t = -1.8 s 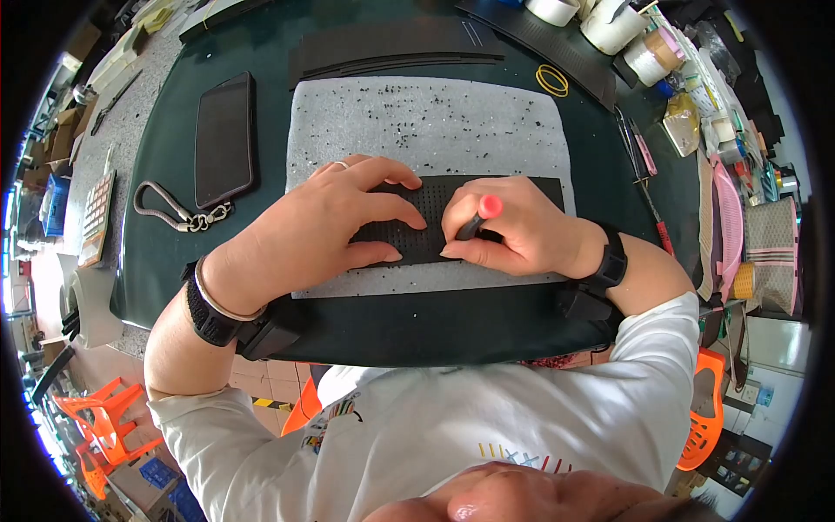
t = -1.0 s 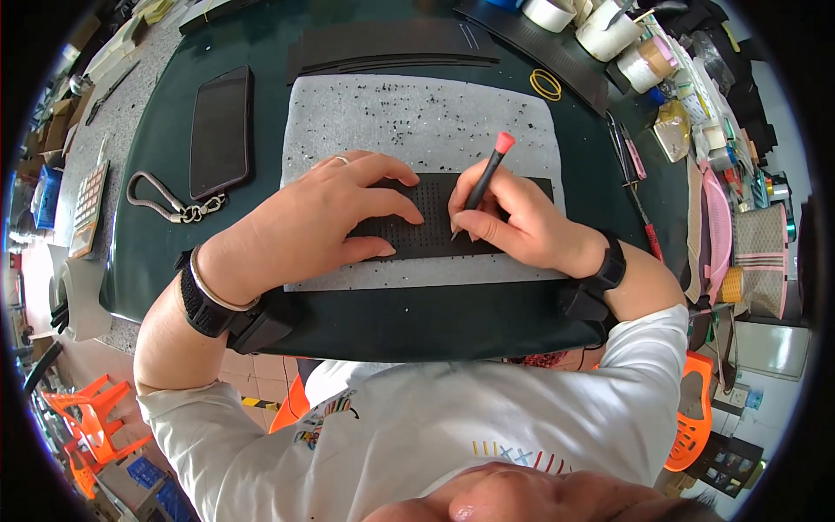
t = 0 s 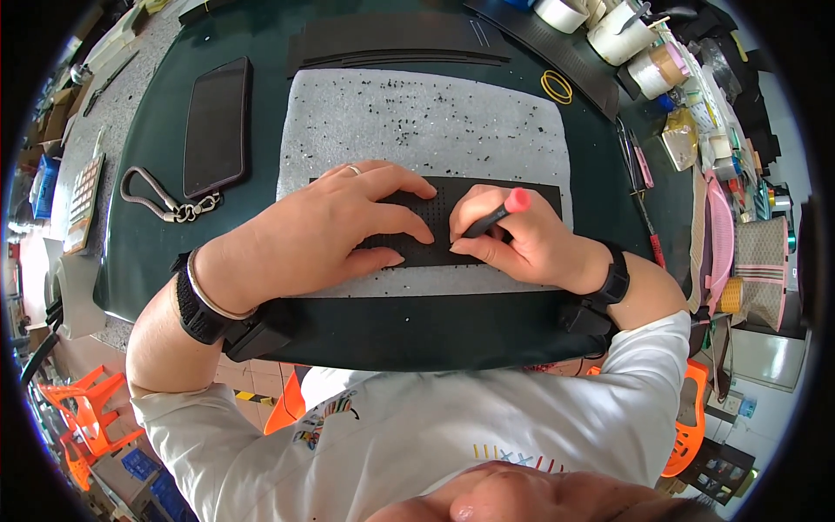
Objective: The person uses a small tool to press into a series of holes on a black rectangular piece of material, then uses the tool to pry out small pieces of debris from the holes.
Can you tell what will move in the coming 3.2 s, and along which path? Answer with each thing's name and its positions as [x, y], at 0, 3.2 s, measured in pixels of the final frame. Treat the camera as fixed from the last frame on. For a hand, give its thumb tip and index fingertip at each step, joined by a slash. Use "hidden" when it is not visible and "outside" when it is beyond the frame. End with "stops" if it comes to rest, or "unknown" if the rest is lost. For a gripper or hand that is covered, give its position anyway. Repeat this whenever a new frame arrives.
small black screwdriver with red cap: [488, 222] [491, 160]
right hand: [454, 249]/[458, 229] [459, 182]/[468, 174]

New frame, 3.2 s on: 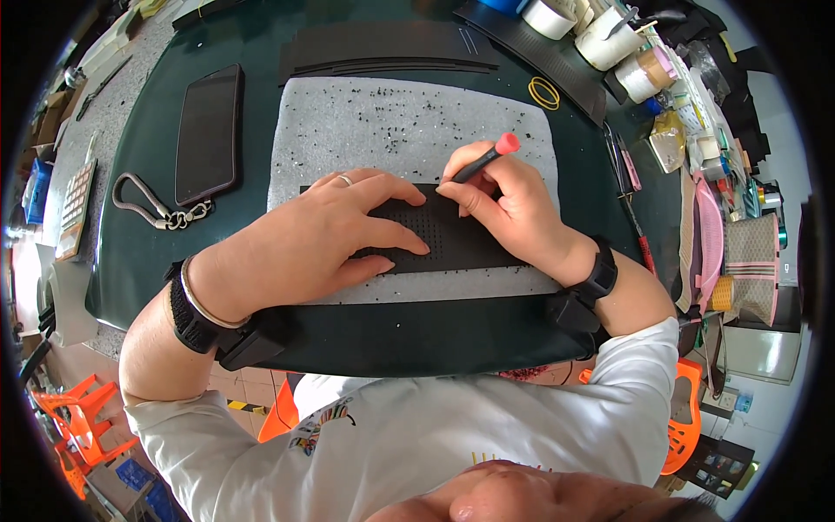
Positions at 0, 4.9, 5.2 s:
small black screwdriver with red cap: [476, 166] [475, 217] [477, 225]
right hand: [445, 189]/[454, 181] [444, 246]/[450, 231] [442, 250]/[449, 236]

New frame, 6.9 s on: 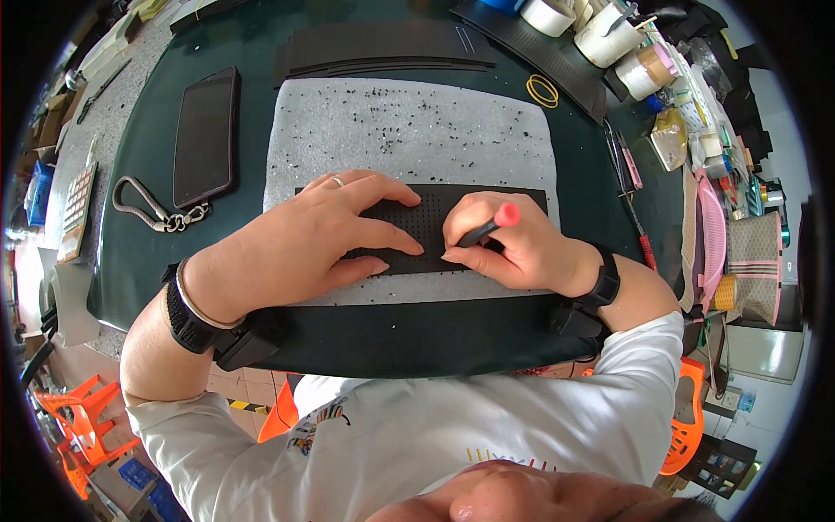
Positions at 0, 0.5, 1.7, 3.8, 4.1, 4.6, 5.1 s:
small black screwdriver with red cap: [481, 231] [481, 219] [487, 208] [479, 194] [479, 185] [478, 171] [479, 162]
right hand: [445, 253]/[450, 239] [448, 246]/[455, 231] [451, 238]/[456, 224] [448, 216]/[452, 206] [447, 211]/[453, 198] [446, 199]/[453, 189] [446, 185]/[453, 178]

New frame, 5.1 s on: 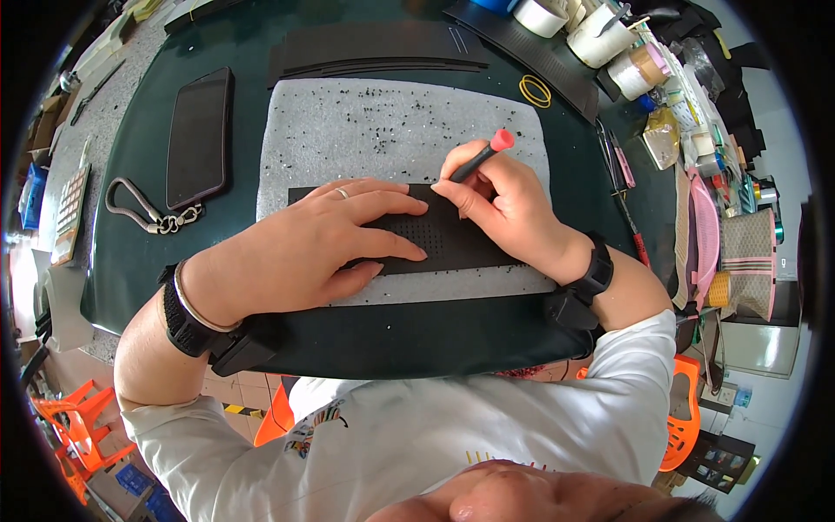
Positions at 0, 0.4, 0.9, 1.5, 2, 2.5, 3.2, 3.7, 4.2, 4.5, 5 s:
small black screwdriver with red cap: [474, 162] [497, 148] [511, 215] [516, 236] [510, 234] [482, 241] [485, 238] [478, 235] [476, 238] [468, 239] [505, 133]
left hand: [367, 266]/[413, 256] [400, 238]/[417, 216] [418, 200]/[416, 202] [387, 163]/[378, 176] [418, 190]/[416, 197] [408, 189]/[399, 194] [400, 179]/[404, 189] [403, 191]/[401, 186] [407, 183]/[391, 191] [392, 174]/[379, 188] [393, 296]/[437, 224]
right hand: [440, 185]/[448, 178] [463, 166]/[464, 162] [462, 223]/[469, 215] [465, 232]/[476, 239] [465, 234]/[474, 234] [451, 239]/[451, 242] [456, 245]/[450, 242] [458, 231]/[445, 238] [461, 246]/[439, 242] [461, 256]/[435, 250] [484, 145]/[470, 138]

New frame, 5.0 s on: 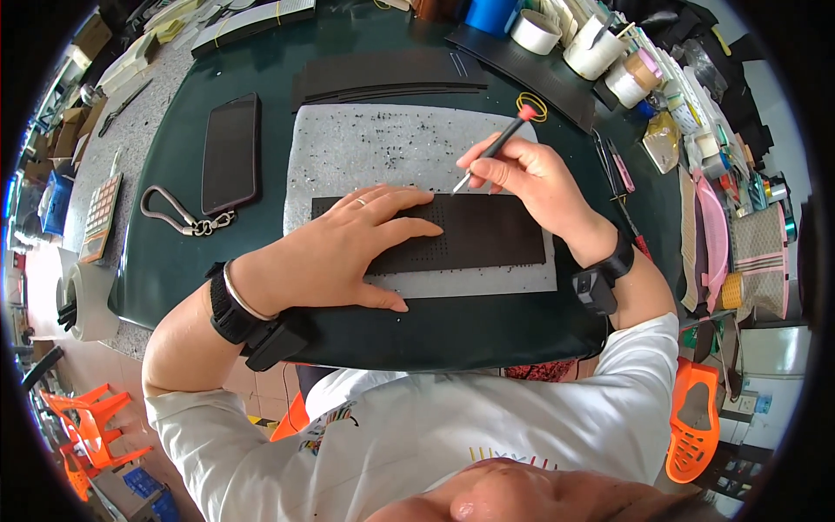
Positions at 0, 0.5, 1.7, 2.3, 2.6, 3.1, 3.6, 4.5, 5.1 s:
small black screwdriver with red cap: [494, 147] [478, 170] [460, 183] [473, 177] [467, 184] [462, 191] [460, 194] [460, 202] [460, 213]
black perforated rectangular sheet: [429, 234] [427, 236] [417, 243] stops
left hand: [398, 297]/[436, 232] [373, 302]/[424, 246] [368, 301]/[406, 268] [395, 241]/[411, 222] [395, 240]/[412, 227] [393, 244]/[409, 230] [400, 256]/[419, 213] stops
right hand: [476, 160]/[464, 155] [456, 193]/[451, 183] [439, 209]/[436, 194] [446, 207]/[446, 194] [441, 210]/[443, 198] [436, 217]/[441, 205] [435, 216]/[440, 205] [435, 230]/[441, 221] [433, 242]/[437, 230]

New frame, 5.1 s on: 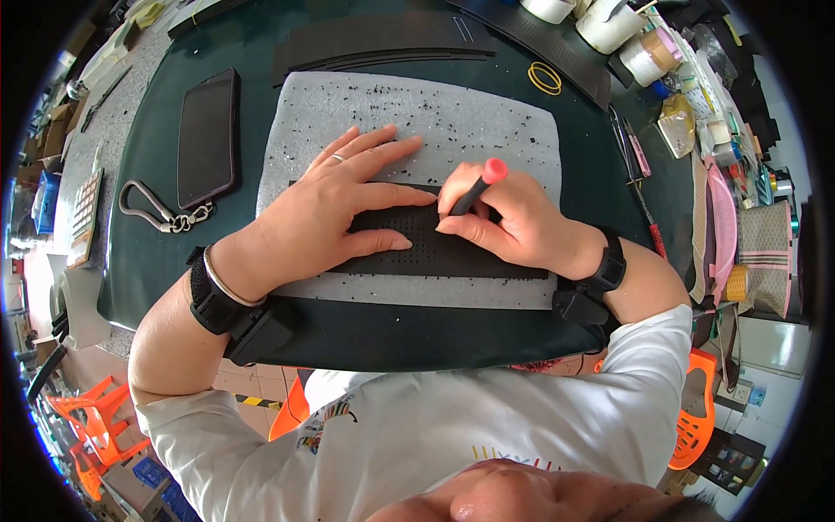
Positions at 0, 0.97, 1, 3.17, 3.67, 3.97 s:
small black screwdriver with red cap: [471, 196] [472, 198] [468, 203] [465, 232] [473, 215] [470, 225]
left hand: [396, 246]/[422, 197] [389, 251]/[413, 230] stops
right hand: [440, 228]/[445, 215] [444, 225]/[447, 212] [444, 225]/[446, 213] [437, 260]/[437, 236] [442, 257]/[449, 240] [437, 263]/[442, 243]

